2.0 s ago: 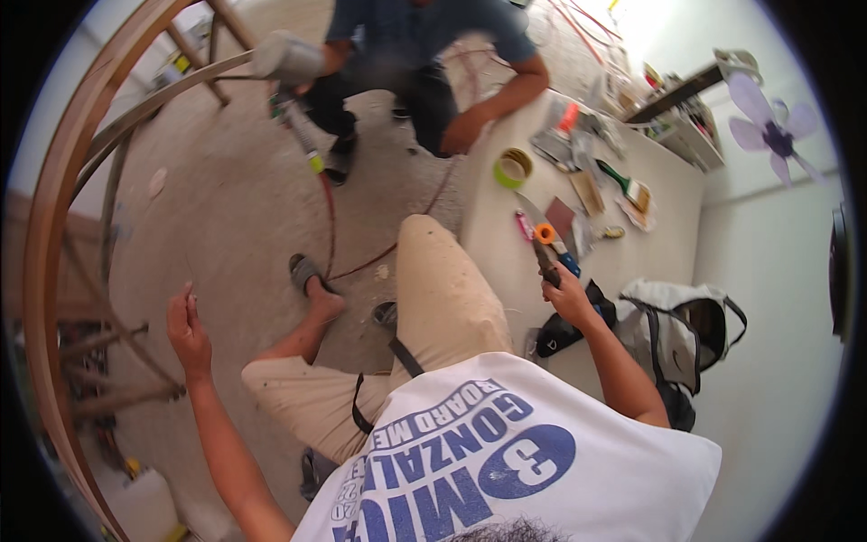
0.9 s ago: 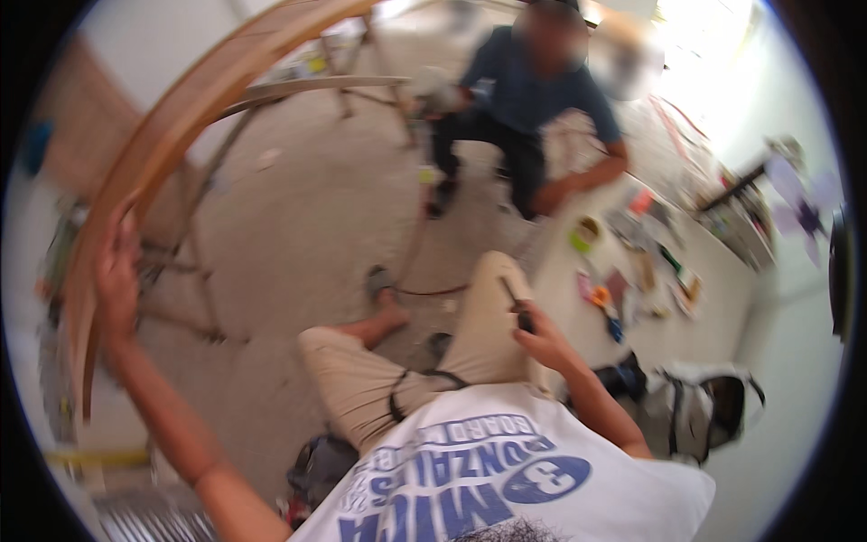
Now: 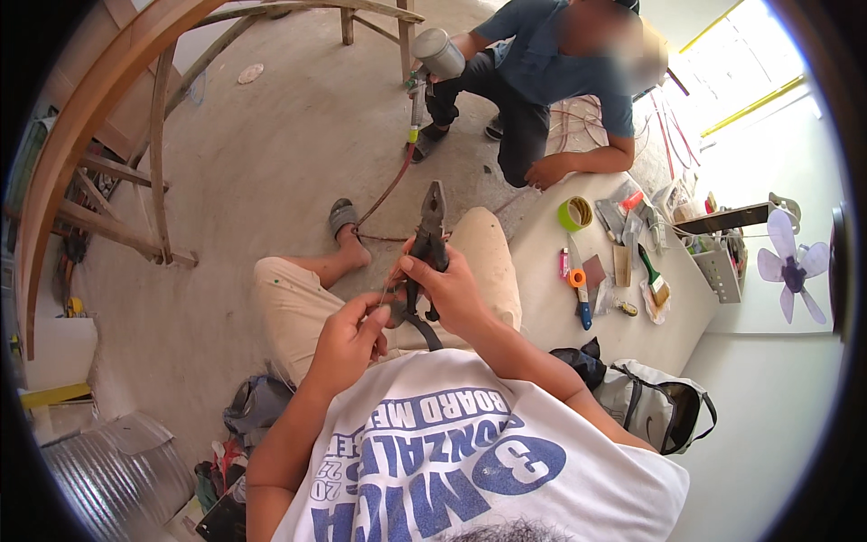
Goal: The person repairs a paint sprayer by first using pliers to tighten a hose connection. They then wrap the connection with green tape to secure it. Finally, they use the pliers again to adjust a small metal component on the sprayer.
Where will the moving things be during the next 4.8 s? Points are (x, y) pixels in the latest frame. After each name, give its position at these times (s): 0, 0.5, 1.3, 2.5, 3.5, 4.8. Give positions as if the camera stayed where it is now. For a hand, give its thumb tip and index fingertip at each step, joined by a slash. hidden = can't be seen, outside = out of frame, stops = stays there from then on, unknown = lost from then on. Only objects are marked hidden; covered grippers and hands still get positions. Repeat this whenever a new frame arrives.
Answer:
dark metal pliers: (429, 241) (413, 284) (401, 301) (405, 300) (415, 300) (414, 304)
thin metal wire: (385, 293) (354, 293) (366, 278) (381, 301) (384, 304) (389, 303)
left hand: (383, 313)/(391, 310) (337, 298)/(348, 293) (355, 299)/(360, 275) (374, 298)/(386, 304) stops
right hand: (407, 257)/(404, 251) (419, 310)/(409, 305) (416, 325)/(406, 306) (423, 319)/(415, 294) stops

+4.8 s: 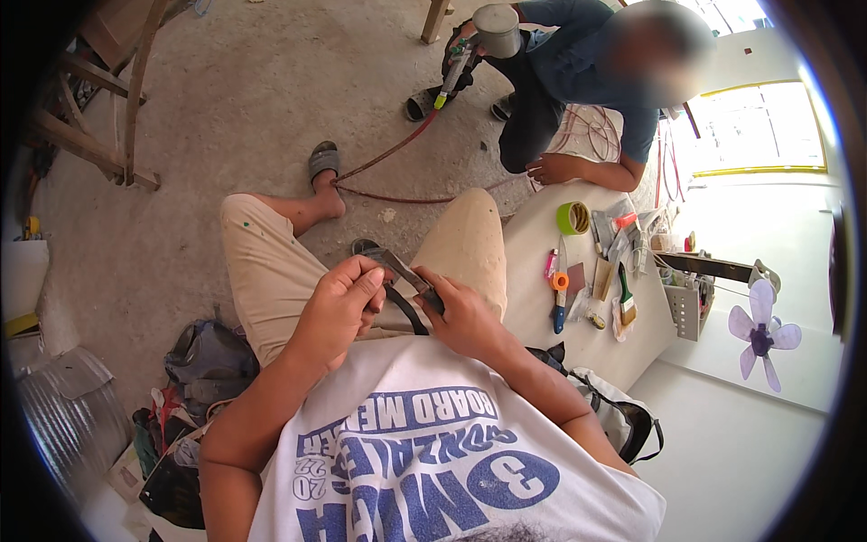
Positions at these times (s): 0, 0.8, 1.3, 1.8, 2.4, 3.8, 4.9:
dark metal pliers: (412, 282) (412, 276) (396, 295) (374, 304) (378, 325) (448, 315) (441, 324)
thin metal wire: (389, 279) (362, 256) (395, 268) (395, 267) (396, 281) (419, 330) (422, 327)
left hand: (379, 271)/(387, 278) (344, 263)/(355, 269) (368, 296)/(376, 297) (358, 307)/(368, 313) (390, 267)/(397, 278) (479, 257)/(474, 266) (483, 257)/(476, 268)
right hand: (419, 302)/(416, 267) (416, 306)/(415, 308) (404, 319)/(399, 272) (402, 329)/(392, 276) (405, 341)/(387, 297) (436, 341)/(437, 334) (432, 345)/(433, 310)

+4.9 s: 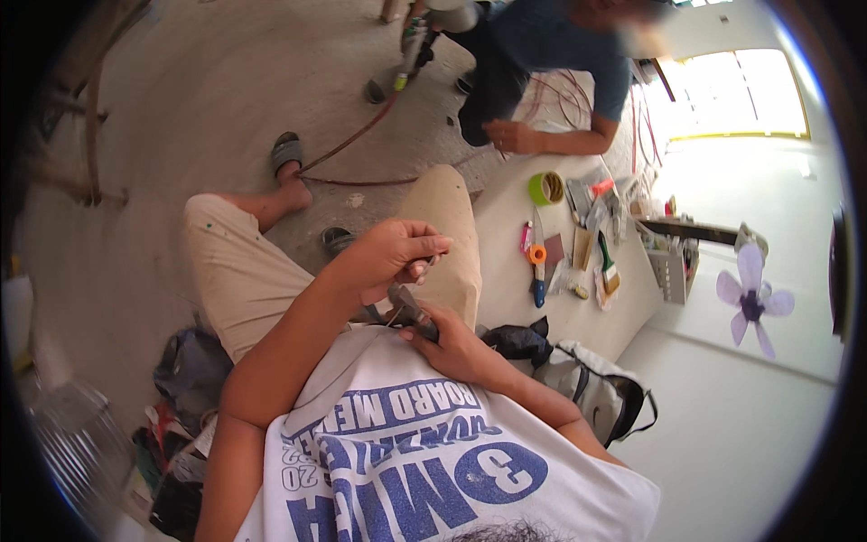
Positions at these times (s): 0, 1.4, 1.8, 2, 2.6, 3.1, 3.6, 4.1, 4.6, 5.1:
dark metal pliers: (412, 313) (385, 289) (389, 295) (378, 300) (314, 302) (269, 302) (284, 263) (370, 222) (380, 224) (449, 263)
thin metal wire: (390, 320) (375, 276) (360, 258) (350, 264) (215, 271) hidden hidden hidden hidden (351, 230)
left hand: (448, 240)/(441, 252) (405, 203)/(404, 209) (361, 186)/(360, 191) (339, 199)/(338, 202) (200, 265)/(204, 263) (153, 285)/(161, 276) (177, 313)/(191, 330) (129, 404)/(133, 402) (131, 314)/(137, 308) (349, 233)/(354, 233)
right hand: (404, 336)/(403, 299) (396, 320)/(386, 296) (402, 320)/(388, 285) (395, 322)/(379, 287) (355, 314)/(325, 275) (307, 312)/(287, 298) (297, 288)/(295, 272) (364, 241)/(362, 242) (378, 247)/(370, 247) (450, 282)/(452, 288)

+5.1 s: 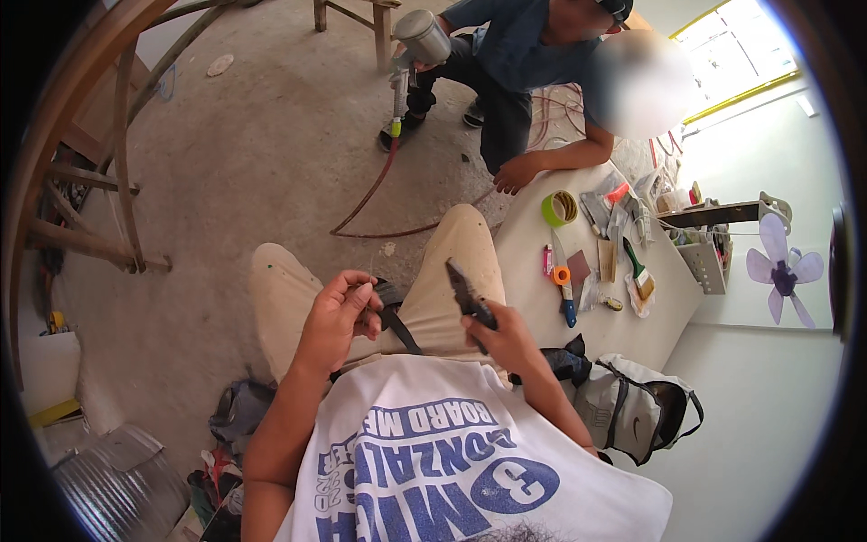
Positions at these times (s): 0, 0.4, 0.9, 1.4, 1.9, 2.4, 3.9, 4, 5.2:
dark metal pliers: (469, 299) (548, 291) (527, 313) stops
thin metal wire: (368, 282) (389, 261) (409, 241) (426, 224) (446, 220) (469, 227) (408, 252) (409, 253) (405, 323)
left hand: (367, 284)/(372, 284) (360, 287)/(365, 278) (369, 255)/(372, 248) (378, 140)/(371, 139) (401, 138)/(393, 147) (402, 126)/(391, 134) (399, 258)/(410, 251) (400, 262)/(409, 255) (412, 304)/(410, 302)
right hand: (468, 317)/(473, 322) (537, 310)/(546, 306) (505, 285)/(508, 276) (448, 201)/(431, 207) (459, 216)/(442, 223) (468, 228)/(457, 233) (408, 265)/(397, 280) (407, 269)/(396, 284) (421, 327)/(419, 263)

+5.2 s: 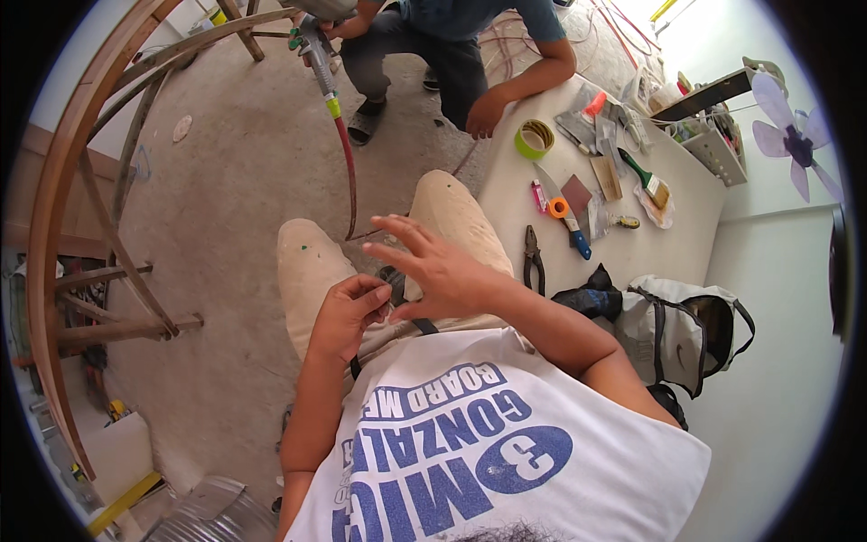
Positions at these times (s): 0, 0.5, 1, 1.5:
thin metal wire: (386, 310) (374, 302) (364, 288) (367, 273)
left hand: (386, 290)/(386, 288) (368, 285)/(373, 287) (351, 270)/(358, 273) (351, 269)/(360, 268)
right hand: (399, 310)/(370, 250) (382, 312)/(368, 252) (376, 305)/(375, 256) (373, 302)/(374, 256)

